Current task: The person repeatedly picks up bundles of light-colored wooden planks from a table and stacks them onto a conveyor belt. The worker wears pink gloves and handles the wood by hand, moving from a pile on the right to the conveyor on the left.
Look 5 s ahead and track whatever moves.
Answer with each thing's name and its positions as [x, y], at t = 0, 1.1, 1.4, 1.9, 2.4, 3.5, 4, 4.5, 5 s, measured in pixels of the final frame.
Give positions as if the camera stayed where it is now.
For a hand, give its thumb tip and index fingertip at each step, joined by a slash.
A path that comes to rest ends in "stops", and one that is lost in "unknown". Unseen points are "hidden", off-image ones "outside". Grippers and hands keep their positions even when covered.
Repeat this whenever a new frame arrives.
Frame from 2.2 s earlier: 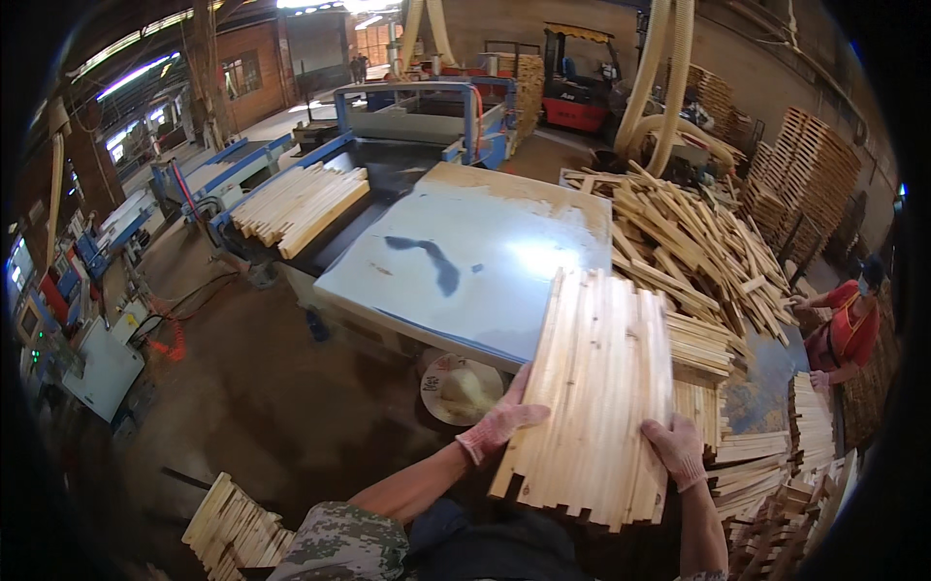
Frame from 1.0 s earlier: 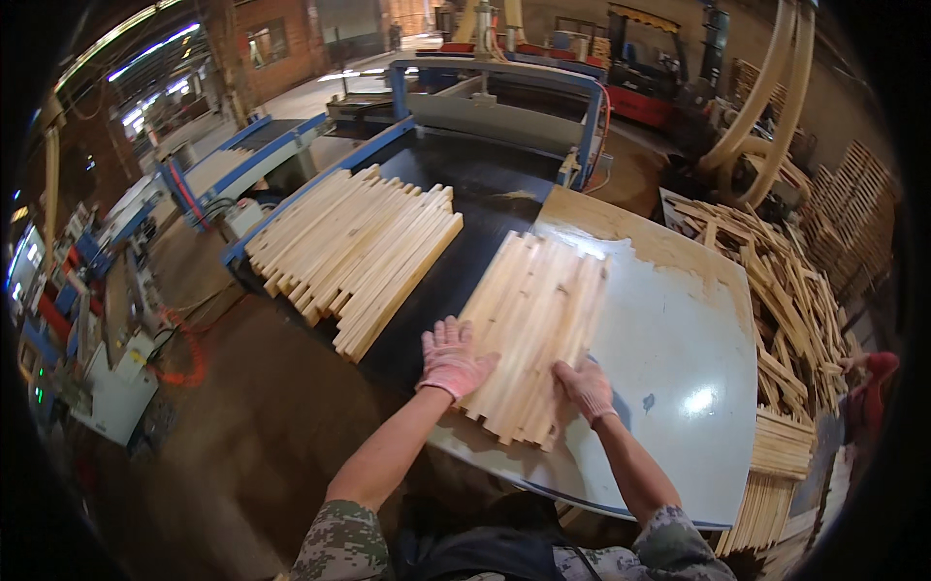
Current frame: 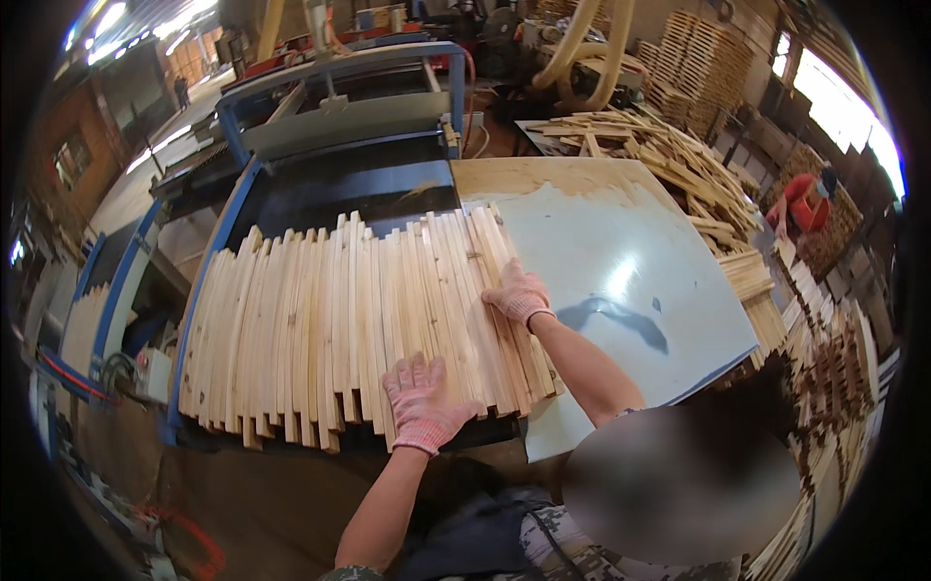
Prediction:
bundle of pale wooden planks: [458, 312] [420, 324] [420, 324] [420, 324] [420, 324] hidden hidden hidden hidden
small bunch of wooden planks: hidden [532, 280] [532, 280] [549, 289] [537, 307] hidden hidden hidden hidden
left hand: [475, 403]/[436, 358] [174, 376]/[147, 364] [161, 389]/[134, 373] [185, 414]/[193, 397] [364, 489]/[385, 482] [631, 536]/[626, 530] [693, 523]/[682, 520] [751, 538]/[741, 536] [761, 560]/[755, 557]
right hand: [487, 296]/[517, 270] [500, 306]/[506, 308] [493, 305]/[506, 287] [541, 308]/[551, 280] [449, 453]/[458, 436] outside outside outside outside

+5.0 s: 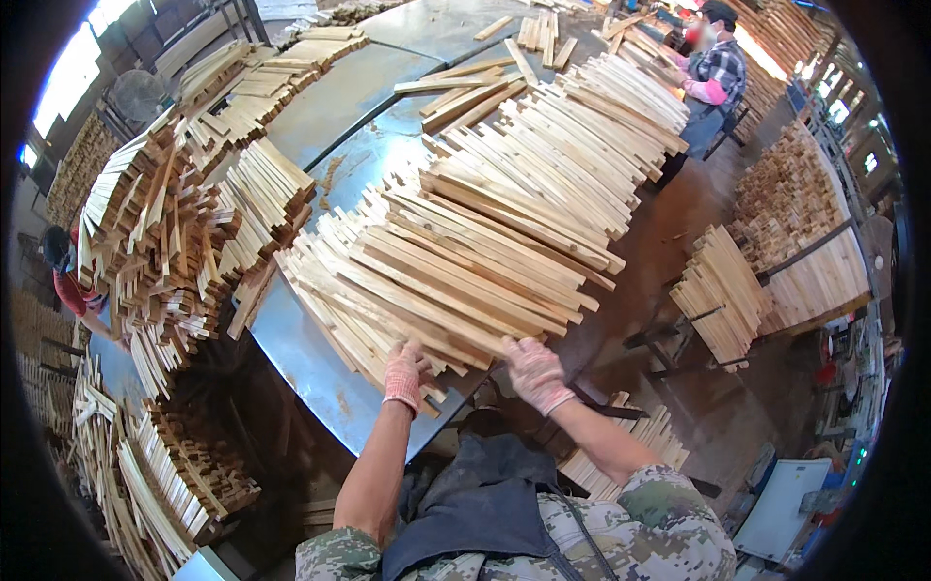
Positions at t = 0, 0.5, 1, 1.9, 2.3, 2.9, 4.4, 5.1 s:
bundle of brown-streaked wooden planks: [458, 269] [478, 266] [478, 254] [483, 245] [481, 247] [460, 252] [421, 235] [675, 501]
left hand: [415, 340]/[412, 340] [430, 316]/[408, 323] [443, 318]/[421, 319] [468, 307]/[429, 310] [457, 298]/[421, 307] [461, 287]/[417, 284] [334, 341]/[321, 293] [566, 536]/[574, 483]
right hand: [515, 362]/[509, 339] [539, 352]/[530, 322] [539, 336]/[530, 305] [573, 243]/[572, 242] [524, 205]/[523, 214] [493, 212]/[524, 216] [458, 356]/[532, 305] [666, 551]/[680, 530]

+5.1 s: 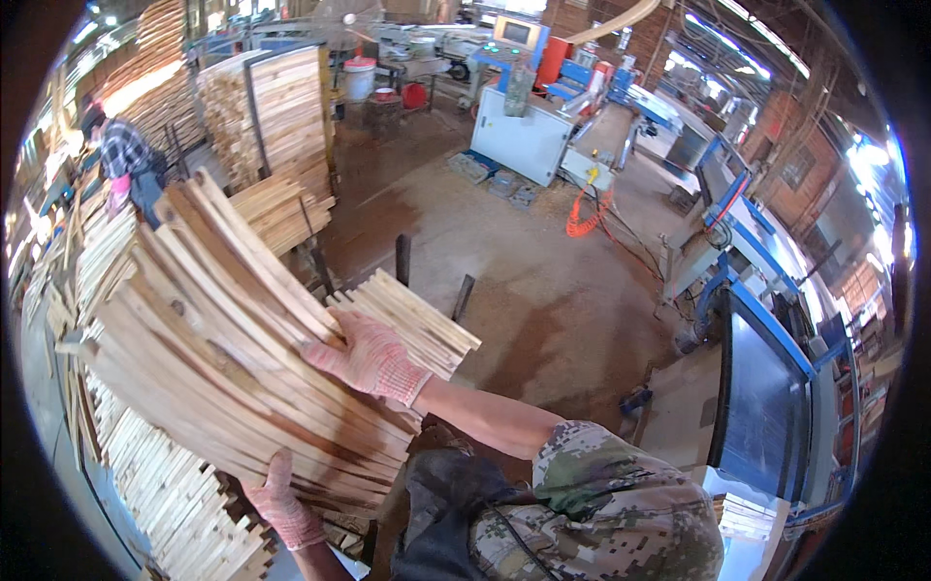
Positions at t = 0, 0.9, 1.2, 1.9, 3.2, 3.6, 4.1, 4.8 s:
bundle of brown-streaked wooden planks: [247, 349] [389, 354] [395, 354] [393, 353] [385, 341] stops
wide bundle of knotty wooden planks: hidden hidden hidden hidden [208, 530] [208, 530] [194, 517] [196, 522]
left hand: [281, 455]/[251, 438] [394, 367]/[383, 377] [388, 364]/[381, 374] [398, 368]/[373, 393] [426, 510]/[428, 518] outside [257, 564]/[258, 572] [241, 563]/[247, 574]
right hand: [301, 350]/[329, 318] [407, 317]/[423, 311] [412, 327]/[427, 322] [443, 358]/[445, 354] [458, 426]/[465, 424] [330, 481]/[323, 465] [198, 418]/[197, 404] [191, 418]/[192, 405]

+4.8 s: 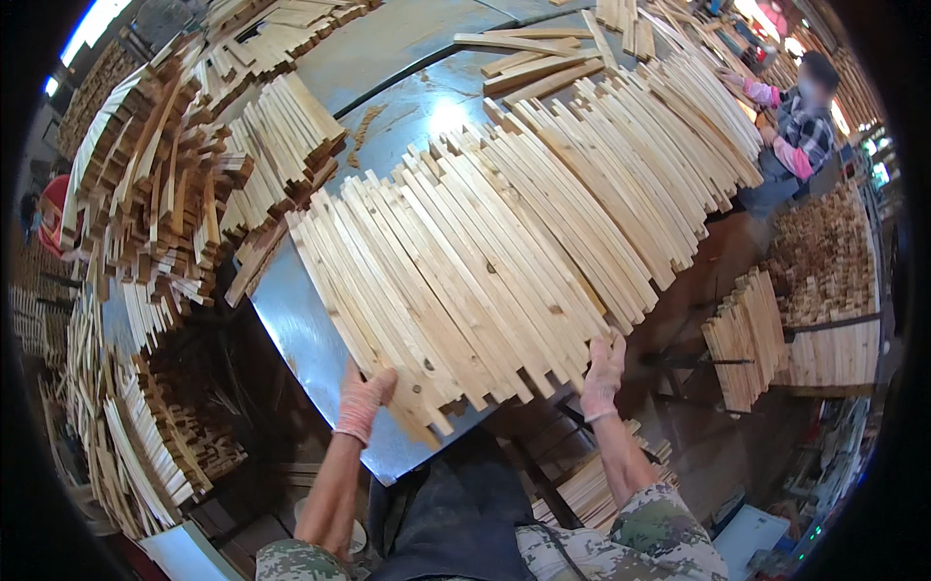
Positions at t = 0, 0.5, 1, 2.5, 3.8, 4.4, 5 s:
wide bundle of knotty wooden planks: [444, 298] [421, 288] [417, 284] [240, 525] outside outside outside
left hand: [390, 368]/[372, 350] [335, 328]/[342, 339] [355, 323]/[355, 319] outside outside outside outside
right hand: [596, 342]/[608, 331] [556, 308]/[560, 291] [519, 265]/[520, 239] [247, 511]/[237, 485] [201, 573]/[197, 563] outside outside

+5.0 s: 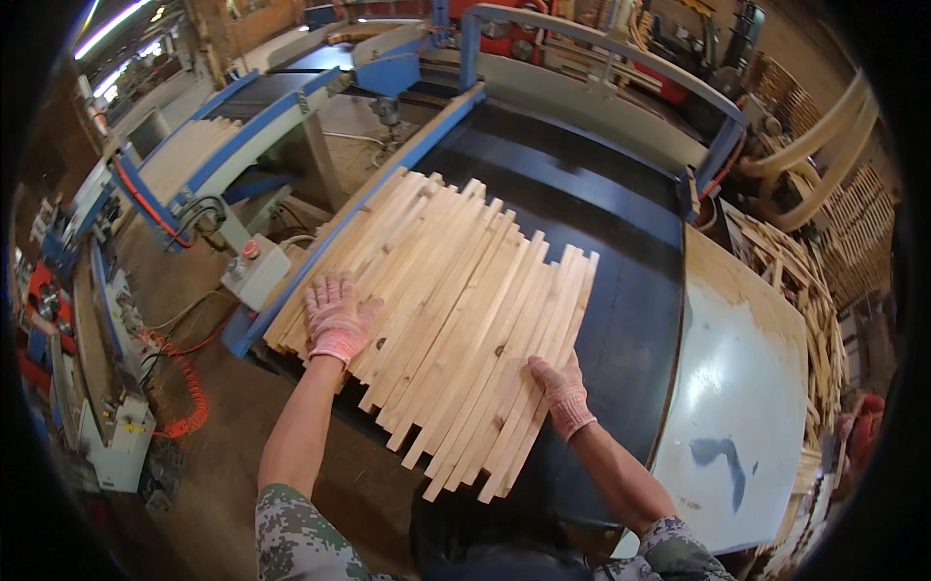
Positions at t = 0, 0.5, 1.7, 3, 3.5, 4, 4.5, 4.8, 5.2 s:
wide bundle of knotty wooden planks: [458, 334] [561, 366] hidden hidden hidden hidden hidden hidden hidden
left hand: [381, 301]/[346, 270] [406, 285]/[387, 253] outside unknown
right hand: [539, 355]/[553, 347] [527, 409]/[549, 378] outside unknown

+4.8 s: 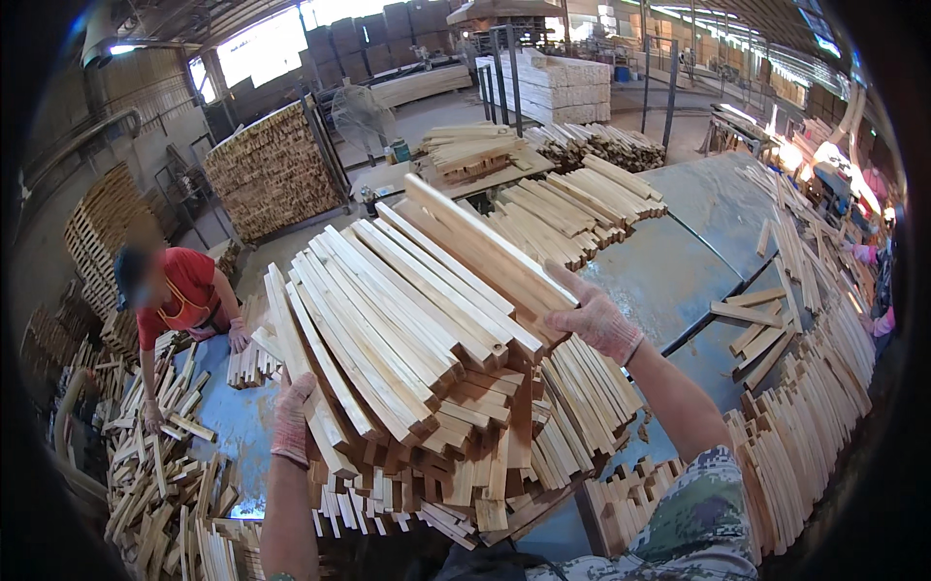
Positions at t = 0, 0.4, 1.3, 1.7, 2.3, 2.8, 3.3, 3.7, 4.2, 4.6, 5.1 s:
bundle of whitish wooden planks: [393, 322] [389, 325] [398, 335] [400, 333] [384, 336] [389, 326] [312, 380] outside hidden hidden hidden
single wooden plank: [492, 244] [411, 332] [506, 294] hidden hidden hidden hidden hidden hidden hidden hidden
left hand: [311, 381]/[304, 359] [308, 384]/[301, 364] [308, 379]/[302, 355] [319, 374]/[311, 352] [313, 363]/[312, 351] [327, 380]/[309, 350] [283, 473]/[232, 425] outside unknown
right hand: [549, 319]/[550, 268] [538, 364]/[520, 312] [537, 397]/[552, 350] [538, 313]/[550, 331] [454, 292]/[496, 309] [461, 299]/[487, 297] [402, 329]/[417, 335] [262, 539]/[278, 535] unknown

